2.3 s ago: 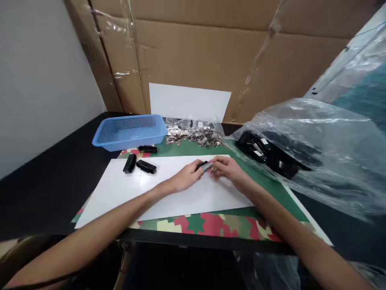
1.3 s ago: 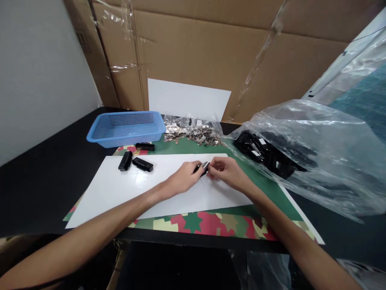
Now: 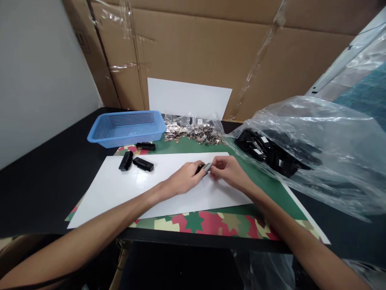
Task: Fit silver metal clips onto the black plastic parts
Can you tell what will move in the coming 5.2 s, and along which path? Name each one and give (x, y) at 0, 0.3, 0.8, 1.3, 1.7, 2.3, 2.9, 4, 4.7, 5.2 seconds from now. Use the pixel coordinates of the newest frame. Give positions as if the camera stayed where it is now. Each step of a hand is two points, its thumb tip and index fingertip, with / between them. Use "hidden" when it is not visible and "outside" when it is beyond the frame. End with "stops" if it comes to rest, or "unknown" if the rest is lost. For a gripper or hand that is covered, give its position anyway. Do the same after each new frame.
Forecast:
silver metal tweezers: (206, 168) (206, 166) (206, 167) (206, 167) (210, 171) (200, 157) (202, 159) (206, 163) (204, 160) (196, 156)
left hand: (208, 166)/(208, 172) (207, 165)/(206, 174) (207, 166)/(206, 175) (208, 166)/(208, 172) (211, 170)/(209, 172) (200, 157)/(199, 172) (200, 158)/(199, 166) (204, 162)/(200, 174) (202, 158)/(202, 166) (197, 155)/(203, 162)
right hand: (207, 169)/(212, 172) (207, 169)/(211, 172) (208, 170)/(213, 173) (206, 170)/(214, 173) (206, 171)/(213, 172) (206, 162)/(209, 168) (210, 161)/(209, 165) (203, 169)/(208, 173) (208, 165)/(207, 167) (206, 168)/(205, 161)

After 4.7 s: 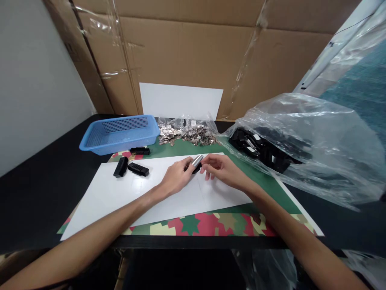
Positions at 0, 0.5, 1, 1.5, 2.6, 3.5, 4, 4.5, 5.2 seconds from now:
silver metal tweezers: (197, 161) (190, 157) (191, 157) (189, 156) (188, 157) (191, 163) (187, 154) stops
left hand: (195, 159)/(197, 167) (190, 157)/(197, 163) (190, 158)/(196, 164) (188, 158)/(197, 163) (189, 159)/(199, 168) (192, 164)/(202, 171) (190, 154)/(198, 161) (193, 154)/(195, 170) (189, 151)/(191, 170)
right hand: (201, 167)/(201, 168) (200, 169)/(199, 162) (201, 169)/(198, 162) (201, 169)/(199, 163) (203, 165)/(203, 164) (200, 167)/(201, 167) (203, 165)/(199, 160) (195, 182)/(191, 163) (200, 172)/(192, 161)

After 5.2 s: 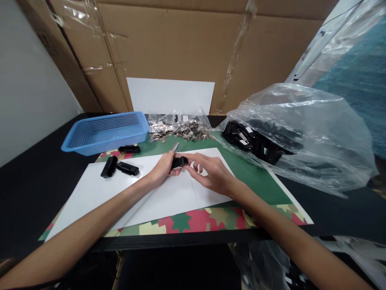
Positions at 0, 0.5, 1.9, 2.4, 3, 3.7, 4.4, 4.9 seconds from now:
black plastic part: (180, 162) (180, 161) (180, 163) (182, 163) (184, 164) (185, 164) (188, 168) (187, 168)
silver metal tweezers: (176, 148) (176, 148) (177, 150) (191, 166) (190, 169) hidden hidden hidden
left hand: (179, 147)/(182, 166) (181, 147)/(183, 167) (177, 153)/(178, 167) (187, 169)/(185, 159) (187, 169)/(188, 161) (189, 169)/(187, 164) (189, 173)/(190, 166) (189, 173)/(192, 163)
right hand: (189, 168)/(181, 157) (190, 166)/(184, 157) (185, 169)/(183, 157) (196, 165)/(185, 157) (192, 160)/(188, 159) (194, 159)/(188, 158) (197, 165)/(192, 162) (197, 166)/(190, 162)

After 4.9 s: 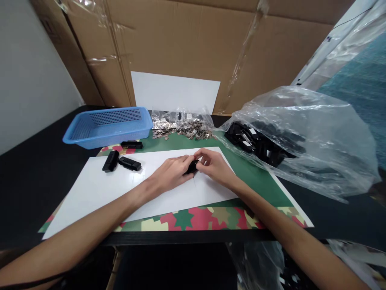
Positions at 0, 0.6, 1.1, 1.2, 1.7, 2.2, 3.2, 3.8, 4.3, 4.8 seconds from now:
black plastic part: (191, 167) (192, 168) (191, 164) (192, 160) (238, 131) (255, 132) hidden hidden hidden hidden
black plastic part: (131, 144) (131, 144) (131, 144) (131, 144) (131, 144) (130, 143) (173, 141) (181, 144) stops
silver metal tweezers: hidden hidden hidden hidden hidden hidden (174, 149) (181, 154) stops
white label sheet: (150, 185) (150, 185) (150, 185) (150, 185) (150, 185) (150, 185) (156, 189) (156, 191) stops
left hand: (192, 172)/(195, 162) (193, 172)/(197, 163) (192, 168)/(191, 161) (189, 165)/(186, 155) (154, 146)/(145, 144) (154, 148)/(144, 147) (177, 146)/(175, 144) (180, 152)/(182, 148) stops
right hand: (201, 165)/(194, 160) (201, 165)/(194, 162) (199, 163)/(192, 160) (203, 157)/(195, 152) (240, 129)/(240, 125) (258, 134)/(257, 129) (192, 159)/(190, 156) (191, 157)/(194, 155) stops

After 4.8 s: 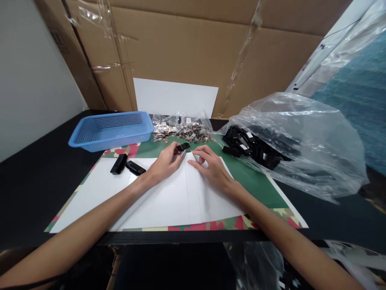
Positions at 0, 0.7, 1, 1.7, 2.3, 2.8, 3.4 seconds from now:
black plastic part: (183, 147) (185, 149) (186, 147) (186, 148) (180, 144) (190, 162) (190, 162)
silver metal tweezers: (182, 155) (183, 153) (183, 153) (180, 150) (177, 149) (184, 155) (181, 155)
small white sticker: hidden hidden hidden hidden (192, 157) (201, 150) (192, 155)
left hand: (180, 154)/(183, 151) (180, 155)/(184, 152) (180, 155)/(185, 151) (180, 150)/(184, 151) (177, 149)/(178, 148) (188, 155)/(183, 162) (181, 155)/(180, 164)
right hand: (191, 161)/(190, 156) (191, 160)/(190, 156) (191, 161)/(189, 156) (191, 160)/(190, 157) (192, 158)/(194, 159) (203, 152)/(198, 149) (194, 158)/(191, 155)

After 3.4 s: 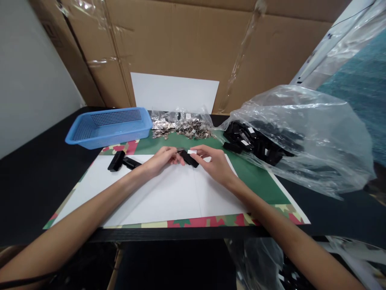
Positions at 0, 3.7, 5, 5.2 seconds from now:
silver metal tweezers: (180, 151) (136, 149) hidden hidden
small white sticker: (192, 151) (205, 153) (188, 161) (188, 162)
left hand: (180, 152)/(180, 161) (155, 150)/(160, 146) (182, 169)/(187, 161) (183, 169)/(187, 161)
right hand: (193, 154)/(191, 152) (201, 157)/(204, 160) (191, 162)/(188, 160) (191, 163)/(188, 161)

